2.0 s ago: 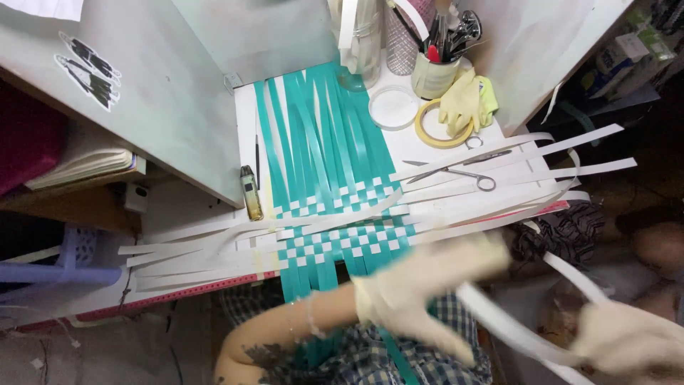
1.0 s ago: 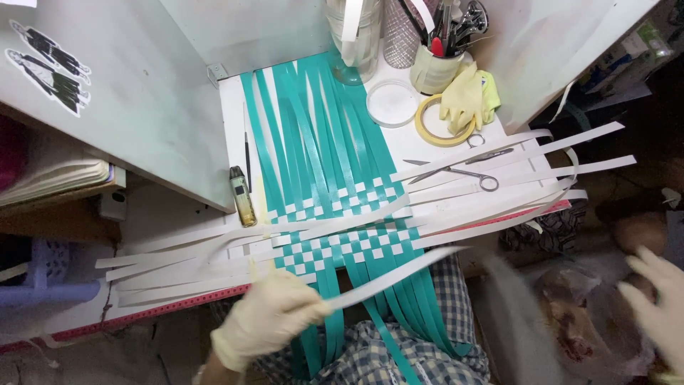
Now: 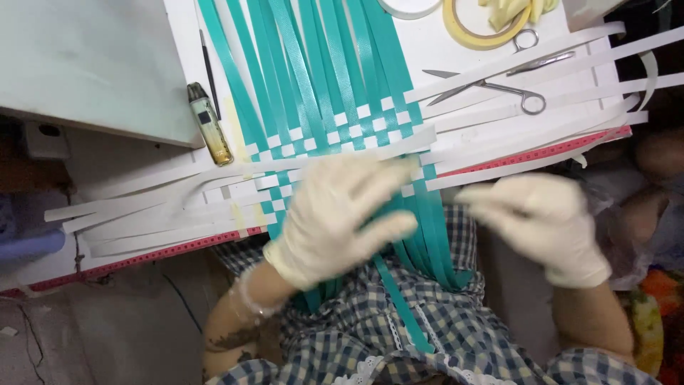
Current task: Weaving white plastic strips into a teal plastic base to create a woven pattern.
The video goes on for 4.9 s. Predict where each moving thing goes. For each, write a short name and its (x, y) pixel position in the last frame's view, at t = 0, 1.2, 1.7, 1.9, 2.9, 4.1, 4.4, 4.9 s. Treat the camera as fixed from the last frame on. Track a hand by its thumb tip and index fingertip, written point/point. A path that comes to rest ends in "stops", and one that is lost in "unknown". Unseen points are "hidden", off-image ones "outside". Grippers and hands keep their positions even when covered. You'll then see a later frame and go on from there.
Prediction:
white plastic strip: (449, 197) (519, 210) (417, 76) (413, 75) (403, 77) (390, 85) stops
left hand: (417, 227)/(412, 169) (411, 169)/(414, 105) (407, 169)/(409, 104) (406, 167)/(410, 103) (368, 113)/(387, 97) (353, 101)/(373, 82) stops
right hand: (469, 209)/(462, 193) (449, 70)/(438, 68) (428, 65)/(417, 63) (424, 71)/(413, 62) (417, 75)/(408, 66) (405, 84)/(399, 73) stops

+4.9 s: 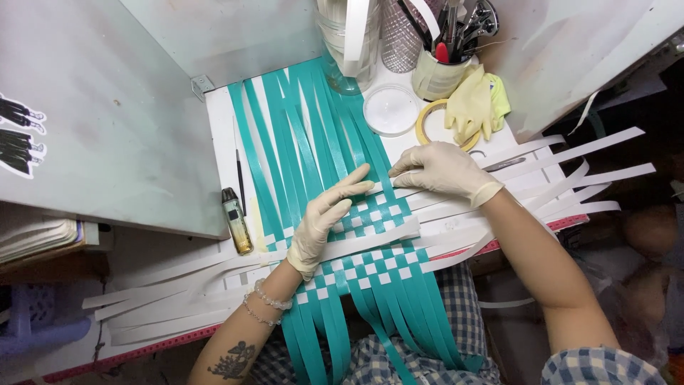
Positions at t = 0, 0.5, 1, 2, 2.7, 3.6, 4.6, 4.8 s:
white plastic strip: (387, 184) (388, 184) (400, 180) (419, 175) (412, 176) (401, 165) (404, 182) (402, 182)
teal plastic strip: (375, 152) (375, 152) (375, 152) (375, 152) (375, 152) (375, 152) (375, 152) (381, 165)
left hand: (354, 200)/(373, 184) (353, 200)/(373, 184) (353, 202)/(375, 186) (392, 225)/(386, 186) (398, 231)/(391, 183) (390, 228)/(380, 174) (383, 214)/(379, 181) (382, 217)/(381, 181)
right hand: (397, 184)/(393, 176) (397, 184)/(393, 176) (409, 174)/(405, 168) (433, 171)/(428, 171) (423, 167)/(418, 170) (401, 169)/(401, 155) (409, 185)/(400, 173) (405, 183)/(390, 169)

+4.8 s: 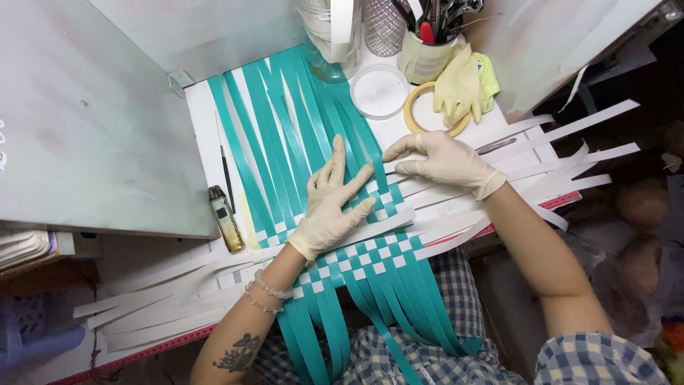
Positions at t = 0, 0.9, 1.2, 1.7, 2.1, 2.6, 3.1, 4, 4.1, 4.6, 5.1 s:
white plastic strip: (395, 166) (396, 155) (398, 161) (397, 134) (392, 161) (399, 163) (393, 167) (394, 158) stops
left hand: (377, 203)/(374, 166) (392, 221)/(381, 158) (392, 216)/(380, 156) (391, 205)/(371, 157) (393, 206)/(371, 156) (394, 208)/(371, 157) (393, 208)/(371, 157) (393, 206)/(380, 157) (393, 206)/(379, 157) (394, 207)/(375, 153) (401, 209)/(366, 167)
right hand: (399, 167)/(383, 153) (401, 159)/(384, 143) (406, 163)/(385, 148) (409, 137)/(402, 120) (400, 158)/(396, 152) (402, 164)/(397, 155) (395, 171)/(387, 166) (393, 156)/(380, 140) (392, 158)/(378, 139) (395, 157)/(387, 150) (395, 158)/(389, 156)

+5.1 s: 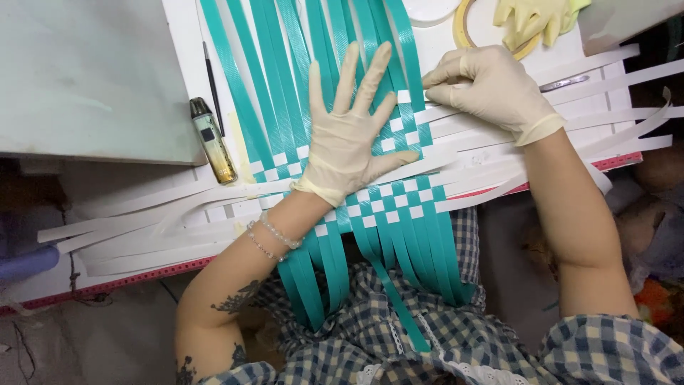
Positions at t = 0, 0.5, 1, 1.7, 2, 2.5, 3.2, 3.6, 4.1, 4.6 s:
white plastic strip: (427, 94) (429, 92) (427, 72) (432, 66) (434, 65) (437, 61) (402, 104) stops
left hand: (429, 161)/(389, 101) (424, 154)/(389, 102) (434, 147)/(373, 92) (417, 149)/(389, 95) (424, 153)/(401, 101) (431, 142)/(385, 97) (423, 123)/(389, 101) (406, 89)/(373, 83) (392, 97)/(379, 96) (374, 87)/(360, 96)
right hand: (429, 92)/(421, 88) (434, 88)/(426, 84) (419, 81)/(420, 58) (401, 93)/(417, 56) (403, 101)/(417, 47) (422, 65)/(412, 59) (410, 118)/(398, 106) (405, 112)/(390, 97) (396, 105)/(394, 98) (400, 101)/(391, 93)

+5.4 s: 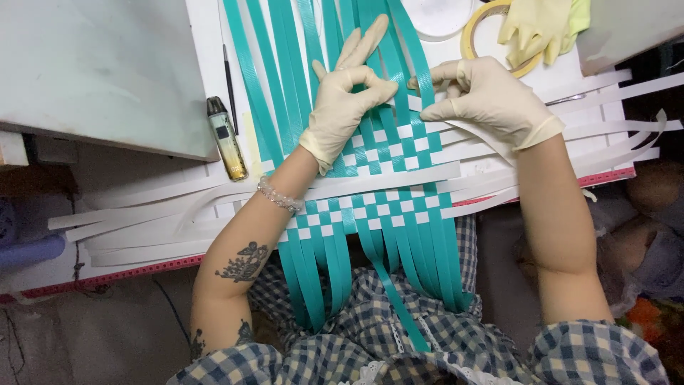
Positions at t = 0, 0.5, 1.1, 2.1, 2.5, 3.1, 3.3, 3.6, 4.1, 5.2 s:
white plastic strip: (476, 133) (453, 115) (549, 98) (546, 94) (554, 94) (557, 97) (557, 96) (557, 97) (560, 98) (566, 99)
teal plastic strip: (423, 79) (404, 42) stops
teal plastic strip: hidden hidden hidden (353, 92) (368, 77) (366, 61) (365, 62) (368, 70) (363, 109) hidden
left hand: (395, 83)/(384, 105) (363, 97)/(350, 112) (367, 129)/(356, 140) (367, 103)/(355, 82) (361, 97)/(360, 105) (375, 96)/(377, 93) (370, 97)/(371, 95) (369, 77)/(348, 97) (351, 104)/(363, 93) unknown
right hand: (419, 117)/(422, 83) (476, 131)/(477, 116) (405, 117)/(386, 86) (384, 112)/(406, 115) (382, 111)/(406, 113) (389, 96)/(402, 112) (387, 94)/(400, 110) (389, 93)/(398, 109) (389, 86)/(398, 107) (384, 94)/(403, 109)

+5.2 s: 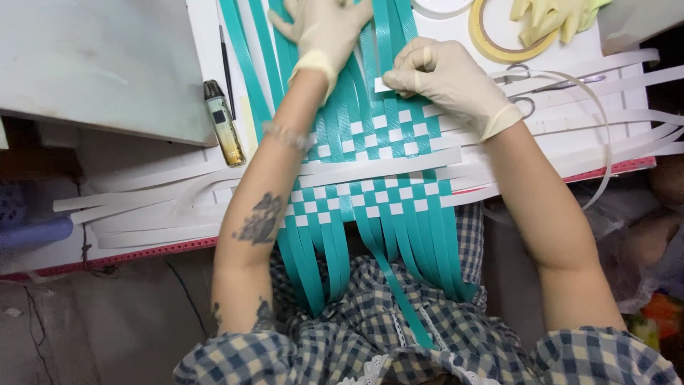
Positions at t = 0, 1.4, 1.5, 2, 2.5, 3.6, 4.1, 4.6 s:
white plastic strip: (577, 83) (566, 93) (568, 75) (546, 92) (547, 91) (556, 90) (553, 87) (548, 99)
teal plastic strip: hidden hidden hidden (330, 75) (330, 75) (339, 18) (308, 36) (372, 45)
right hand: (383, 79)/(403, 95) (376, 84)/(370, 51) (366, 88)/(370, 52) (380, 71)/(386, 52) (368, 89)/(372, 96) (370, 76)/(372, 82) (366, 70)/(369, 76) (364, 80)/(357, 77)

